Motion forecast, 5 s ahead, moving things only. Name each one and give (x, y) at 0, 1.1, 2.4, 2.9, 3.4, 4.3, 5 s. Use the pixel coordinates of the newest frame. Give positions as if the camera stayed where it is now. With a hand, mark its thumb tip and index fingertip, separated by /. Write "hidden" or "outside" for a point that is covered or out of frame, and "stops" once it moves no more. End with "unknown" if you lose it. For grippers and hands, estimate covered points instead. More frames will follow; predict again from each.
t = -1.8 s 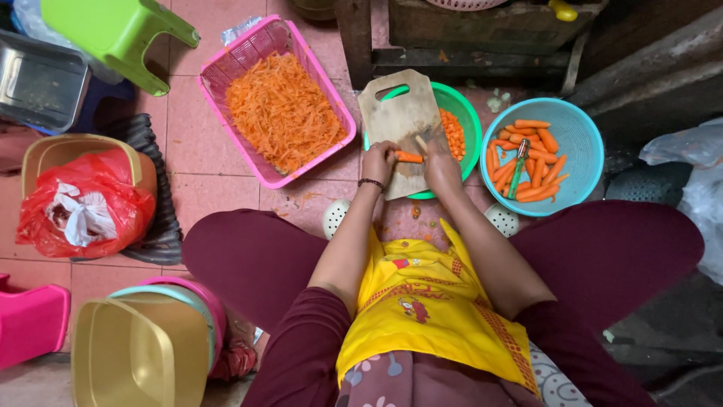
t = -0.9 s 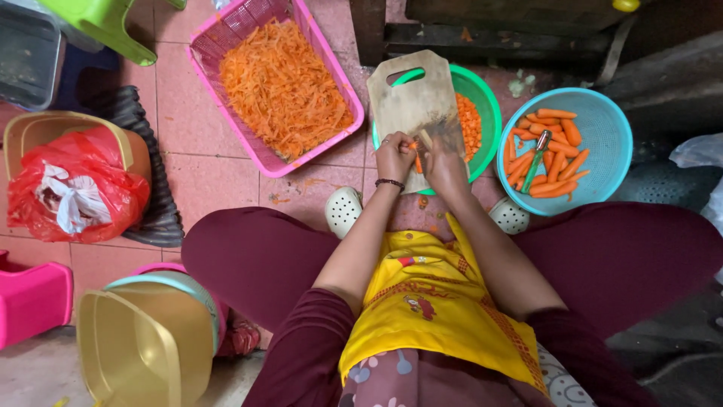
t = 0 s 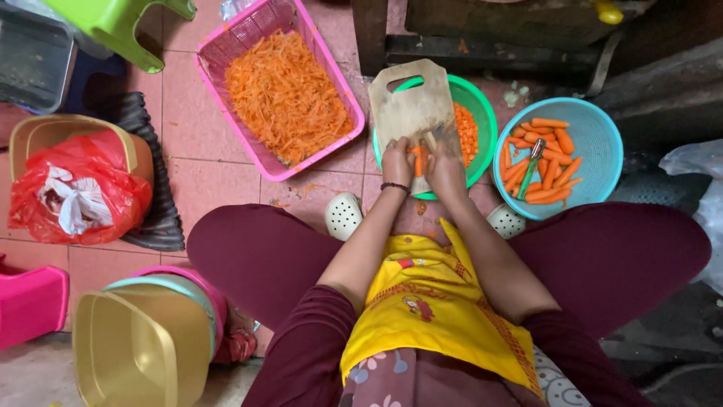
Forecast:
metal scraper blade with wooden handle: (430, 145) (443, 146) (428, 138) (434, 140) (449, 148) (445, 138) (445, 138)
peeled carrot: (417, 158) (417, 154) (416, 155) (416, 149) (417, 146) (429, 148) (430, 148)
right hand: (430, 156)/(435, 151) (446, 155)/(454, 144) (426, 147)/(431, 143) (436, 151)/(444, 140) (450, 160)/(458, 155) (450, 154)/(452, 129) (448, 153)/(451, 129)

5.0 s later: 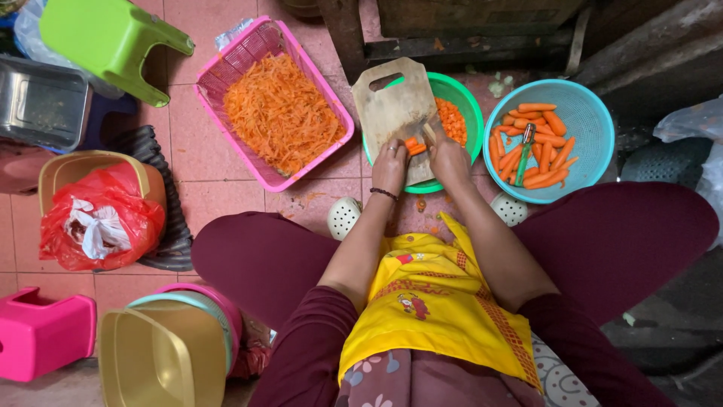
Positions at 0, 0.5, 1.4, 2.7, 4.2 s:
metal scraper blade with wooden handle: (428, 135) (422, 138) (413, 138) (410, 145) (418, 146)
peeled carrot: (415, 146) (412, 147) (412, 152) (409, 161) (403, 163)
left hand: (413, 154)/(405, 153) (410, 160)/(402, 146) (414, 158)/(412, 141) (413, 166)/(408, 157) (400, 166)/(401, 161)
right hand: (433, 149)/(434, 125) (428, 151)/(428, 142) (425, 153)/(422, 142) (421, 165)/(420, 152) (418, 161)/(423, 147)

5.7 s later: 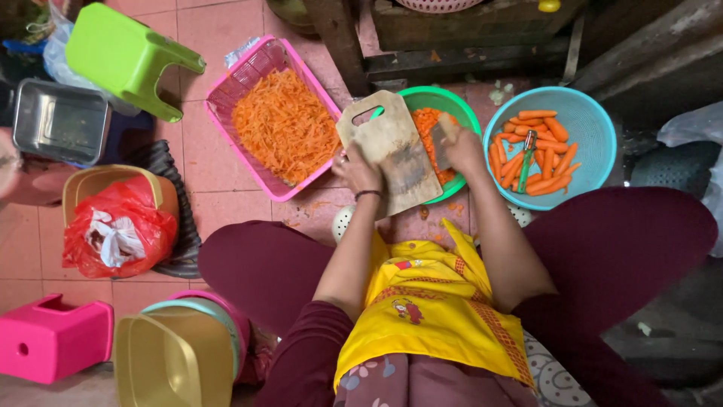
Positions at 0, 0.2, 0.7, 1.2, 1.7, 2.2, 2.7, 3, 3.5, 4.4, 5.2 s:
metal scraper blade with wooden handle: (444, 138) (415, 159) (406, 158) (401, 157) (408, 159) (413, 165) (401, 160) (401, 161) (400, 164) (402, 166) (520, 103)
left hand: (372, 166)/(357, 145) (384, 172)/(366, 149) (400, 174)/(392, 165) (395, 174)/(395, 167) (394, 172)/(391, 169) (398, 173)/(392, 169) (398, 175)/(397, 172) (400, 179)/(396, 175) (398, 181)/(394, 177) (392, 176)/(391, 174) (457, 149)/(458, 116)
right hand: (446, 143)/(451, 137) (421, 165)/(423, 160) (410, 172)/(413, 160) (405, 168)/(409, 162) (406, 170)/(412, 151) (420, 171)/(425, 163) (411, 169)/(410, 159) (410, 170)/(408, 167) (410, 173)/(410, 170) (407, 176)/(399, 160) (512, 112)/(519, 111)

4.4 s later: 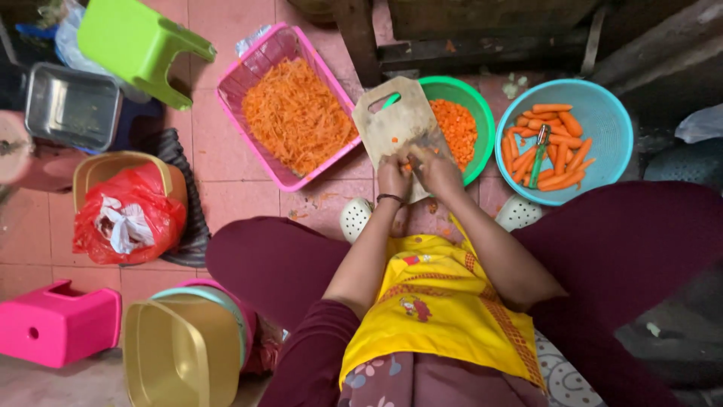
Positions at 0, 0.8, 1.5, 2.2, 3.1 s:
metal scraper blade with wooden handle: (416, 157) (540, 94) (537, 134) (548, 117) (456, 147)
left hand: (404, 168)/(404, 165) (472, 141)/(475, 106) (443, 127)/(445, 116) (437, 126)/(439, 116) (428, 163)/(431, 142)
right hand: (421, 168)/(413, 151) (532, 103)/(538, 102) (531, 134)/(544, 126) (546, 123)/(578, 107) (460, 162)/(464, 152)

